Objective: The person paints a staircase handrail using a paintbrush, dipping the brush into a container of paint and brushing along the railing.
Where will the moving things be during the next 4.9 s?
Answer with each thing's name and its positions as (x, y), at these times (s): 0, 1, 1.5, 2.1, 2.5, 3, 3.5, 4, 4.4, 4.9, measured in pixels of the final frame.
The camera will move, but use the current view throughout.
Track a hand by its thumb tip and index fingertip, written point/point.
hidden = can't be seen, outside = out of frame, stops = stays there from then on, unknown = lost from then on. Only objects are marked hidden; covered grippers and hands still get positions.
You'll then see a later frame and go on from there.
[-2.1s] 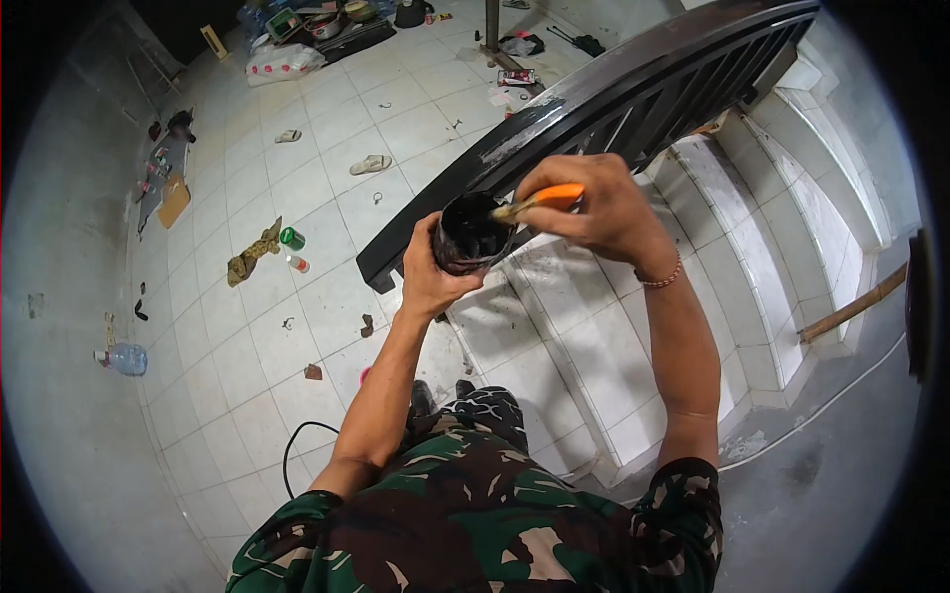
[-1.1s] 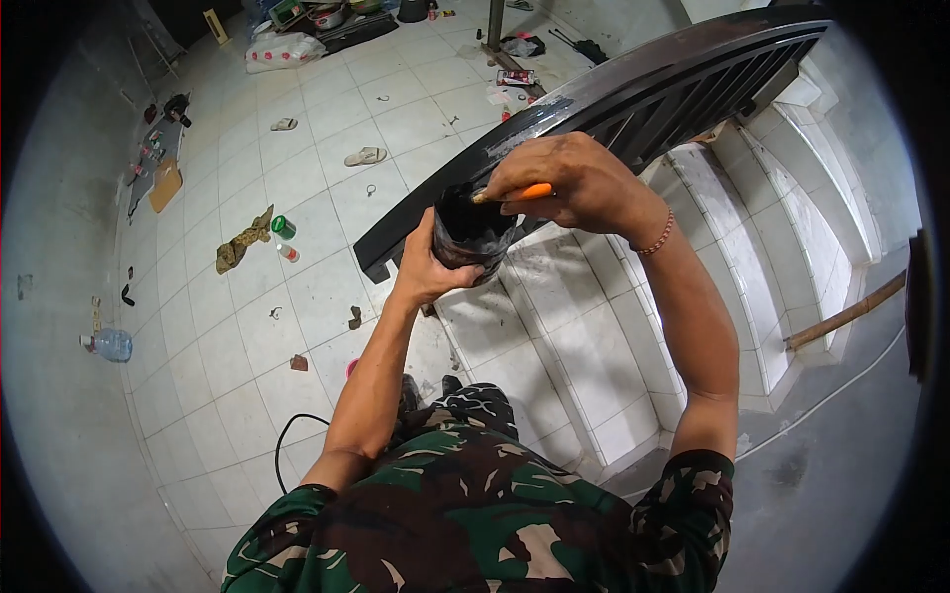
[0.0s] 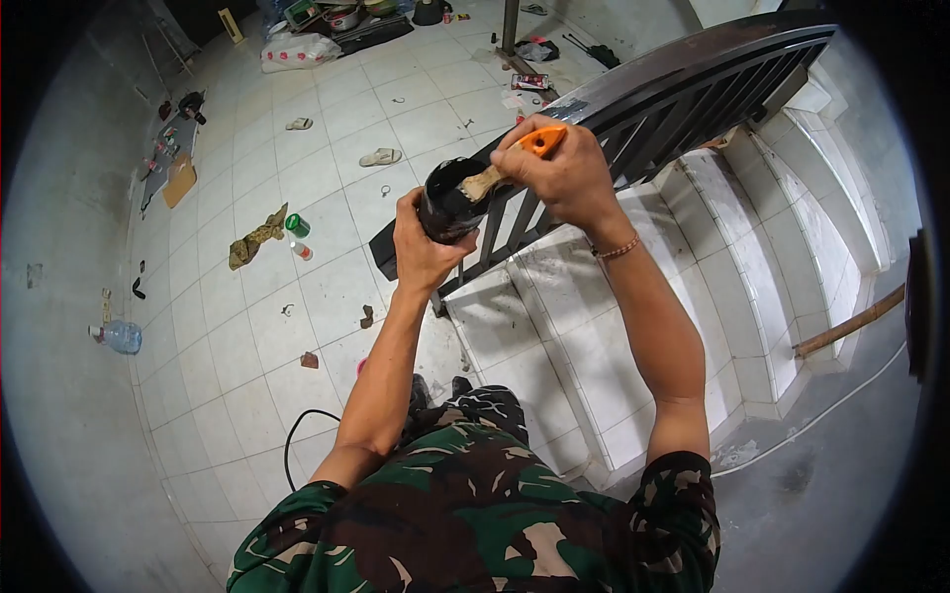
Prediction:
black plastic paint container: (453, 202) (421, 198) (416, 179) (353, 213) (324, 224) (324, 223) (311, 220) (296, 224) (283, 227) (273, 226)
paintbrush with orange handle: (502, 166) (517, 156) (566, 145) (619, 87) (632, 59) (645, 36) (559, 84) (490, 182) (489, 157) (595, 104)
left hand: (472, 231)/(426, 189) (449, 224)/(399, 194) (441, 206)/(393, 180) (382, 233)/(337, 214) (352, 240)/(304, 223) (353, 236)/(302, 221) (337, 231)/(292, 219) (322, 238)/(278, 224) (302, 240)/(268, 221) (290, 238)/(258, 224)
right hand: (498, 156)/(506, 157) (526, 150)/(524, 144) (591, 143)/(589, 141) (621, 71)/(641, 80) (624, 53)/(637, 53) (630, 31)/(641, 34) (549, 87)/(553, 76) (498, 182)/(497, 176) (488, 158)/(489, 148) (597, 86)/(607, 91)

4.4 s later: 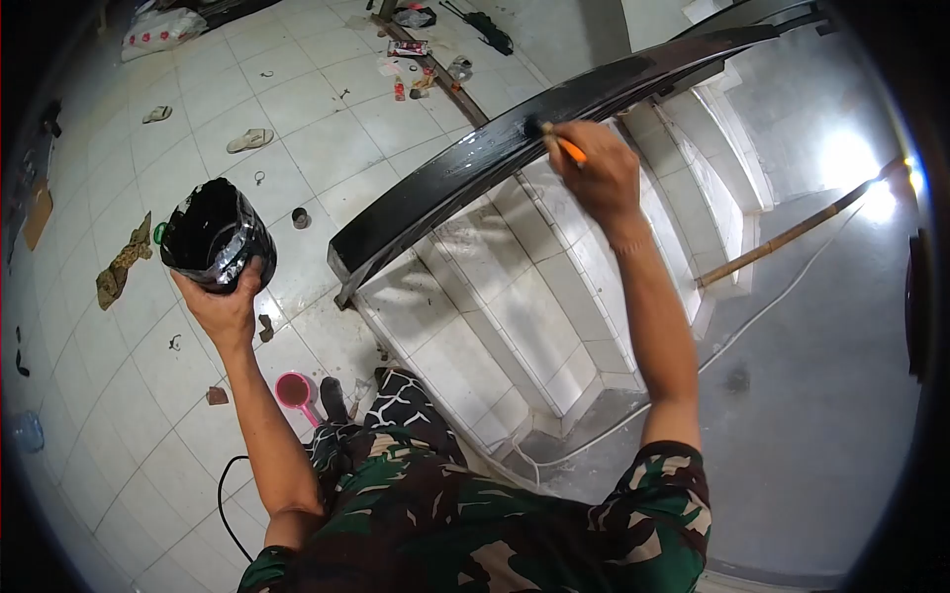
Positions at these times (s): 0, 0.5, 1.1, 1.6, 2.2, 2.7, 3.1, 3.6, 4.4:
black plastic paint container: (217, 237) (196, 239) (217, 232) (183, 192) (183, 198) (187, 201) (192, 207) (194, 203) (203, 200)
paintbrush with orange handle: (555, 138) (628, 97) (601, 108) (527, 154) (534, 170) (548, 167) (543, 185) (678, 80) (718, 48)
left hand: (252, 253)/(187, 230) (230, 253)/(168, 239) (262, 240)/(188, 235) (218, 210)/(161, 190) (214, 223)/(164, 194) (222, 228)/(167, 203) (234, 232)/(172, 202) (236, 232)/(173, 200) (246, 232)/(180, 194)
right hand: (550, 139)/(558, 129) (639, 85)/(638, 88) (605, 105)/(616, 100) (538, 138)/(546, 138) (549, 158)/(553, 159) (550, 156)/(562, 157) (545, 175)/(552, 167) (691, 69)/(688, 69) (722, 40)/(719, 41)

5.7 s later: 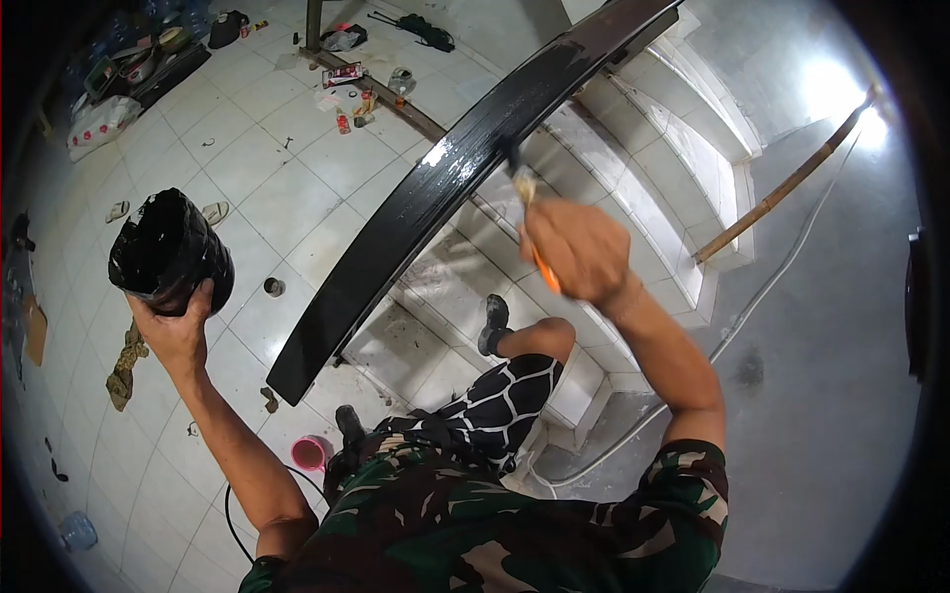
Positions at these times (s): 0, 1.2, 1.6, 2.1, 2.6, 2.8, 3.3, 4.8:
paintbrush with orange handle: (530, 208) (548, 63) (587, 0) (541, 45) (514, 77) (508, 90) (482, 132) (439, 267)
left hand: (205, 280)/(145, 250) (198, 268)/(144, 244) (195, 267)/(142, 243) stops
right hand: (540, 212)/(544, 202) (552, 52)/(550, 36) (578, 10)/(580, 4) (530, 49)/(535, 45) (519, 78)/(519, 70) (514, 87)/(509, 77) (493, 128)/(484, 112) (454, 286)/(450, 275)

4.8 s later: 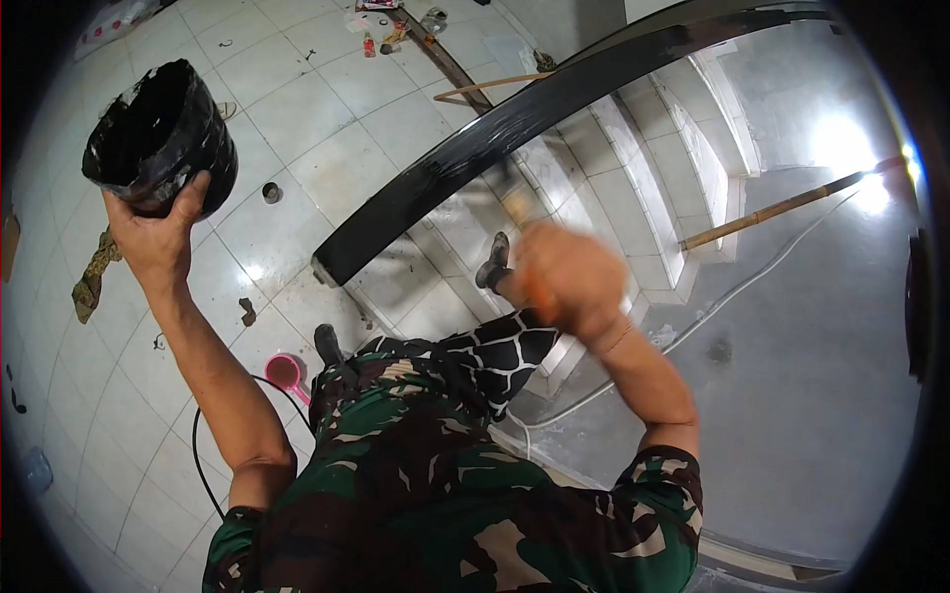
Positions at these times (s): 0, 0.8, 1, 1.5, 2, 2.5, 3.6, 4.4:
black plastic paint container: (160, 142) (100, 241) (92, 261) (88, 264) (86, 273) (81, 283) (137, 172) (183, 130)
paintbrush with orange handle: (522, 222) (437, 263) (372, 345) (344, 329) (355, 243) (383, 221) (403, 204) (552, 44)
left hand: (204, 173)/(144, 146) (149, 271)/(90, 237) (139, 285)/(83, 253) (131, 288)/(77, 256) (127, 293)/(80, 264) (122, 303)/(72, 276) (172, 206)/(115, 169) (216, 166)/(160, 127)
right hand: (532, 246)/(536, 236) (441, 278)/(436, 270) (382, 348)/(380, 340) (359, 343)/(346, 334) (366, 257)/(362, 253) (369, 232)/(383, 234) (419, 180)/(431, 179) (568, 10)/(575, 19)

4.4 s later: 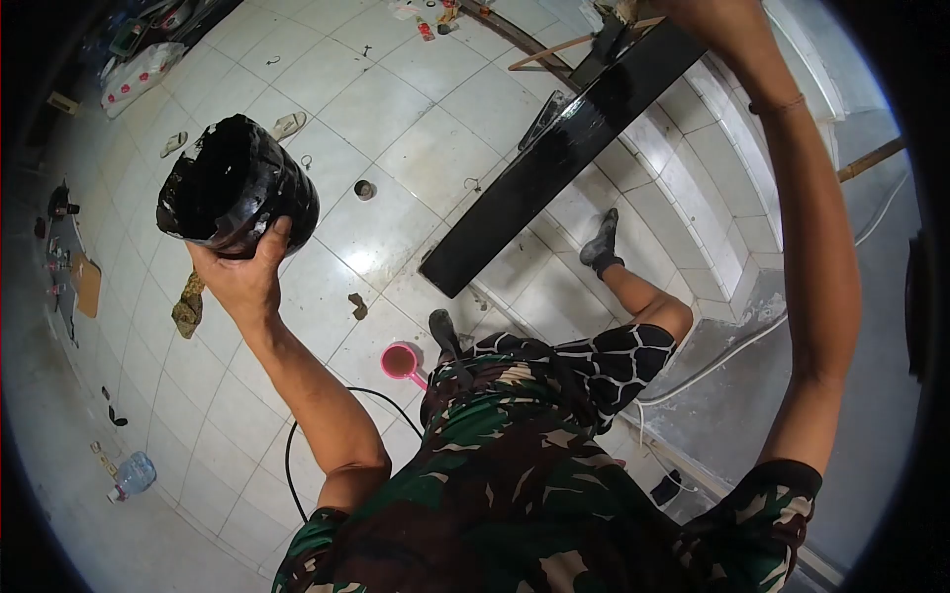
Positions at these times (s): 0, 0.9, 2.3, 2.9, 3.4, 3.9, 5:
black plastic paint container: (237, 188) (191, 250) (184, 258) (184, 253) (177, 207) (186, 153) outside
paintbrush with orange handle: (629, 12) hidden (456, 233) (475, 336) (556, 280) (633, 193) (669, 199)
left hand: (286, 218)/(213, 189) (222, 265)/(164, 251) (225, 281)/(160, 258) (219, 272)/(158, 248) (197, 227)/(136, 189) (206, 181)/(145, 147) (379, 30)/outside
right hand: outside (592, 15)/(604, 13) (423, 283)/(441, 277) (480, 354)/(478, 338) (568, 285)/(566, 269) (631, 215)/(643, 200) (679, 201)/(683, 188)

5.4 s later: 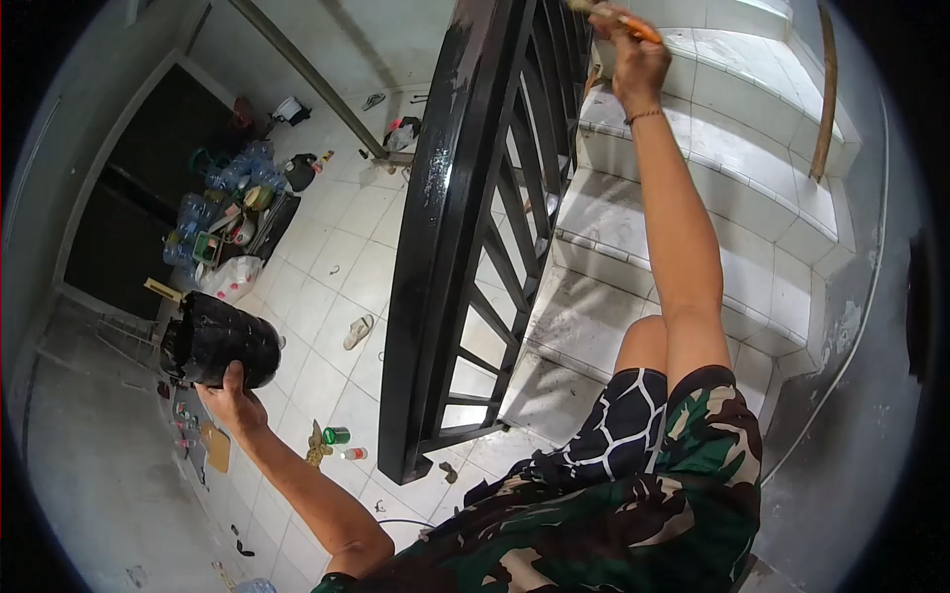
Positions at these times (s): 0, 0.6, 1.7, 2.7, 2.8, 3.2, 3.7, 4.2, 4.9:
black plastic paint container: (221, 344) (233, 329) (227, 345) (217, 361) (215, 365) (207, 397) (208, 422) (198, 443) (199, 450)
paintbrush with orange handle: (609, 15) (536, 167) (576, 3) (514, 320) (572, 277) (491, 427) (471, 489) (462, 502) (493, 475)
left hand: (235, 362)/(208, 345) (245, 352)/(219, 332) (241, 364)/(214, 346) (227, 382)/(204, 356) (225, 386)/(203, 361) (215, 419)/(191, 389) (214, 444)/(195, 412) (206, 464)/(184, 434) (204, 468)/(180, 436)
right hand: (603, 22)/(601, 19) (559, 157)/(548, 151) (594, 8)/(586, 3) (541, 312)/(536, 291) (579, 279)/(574, 260) (500, 414)/(497, 405) (483, 480)/(485, 472) (481, 501)/(478, 493) (490, 486)/(487, 479)

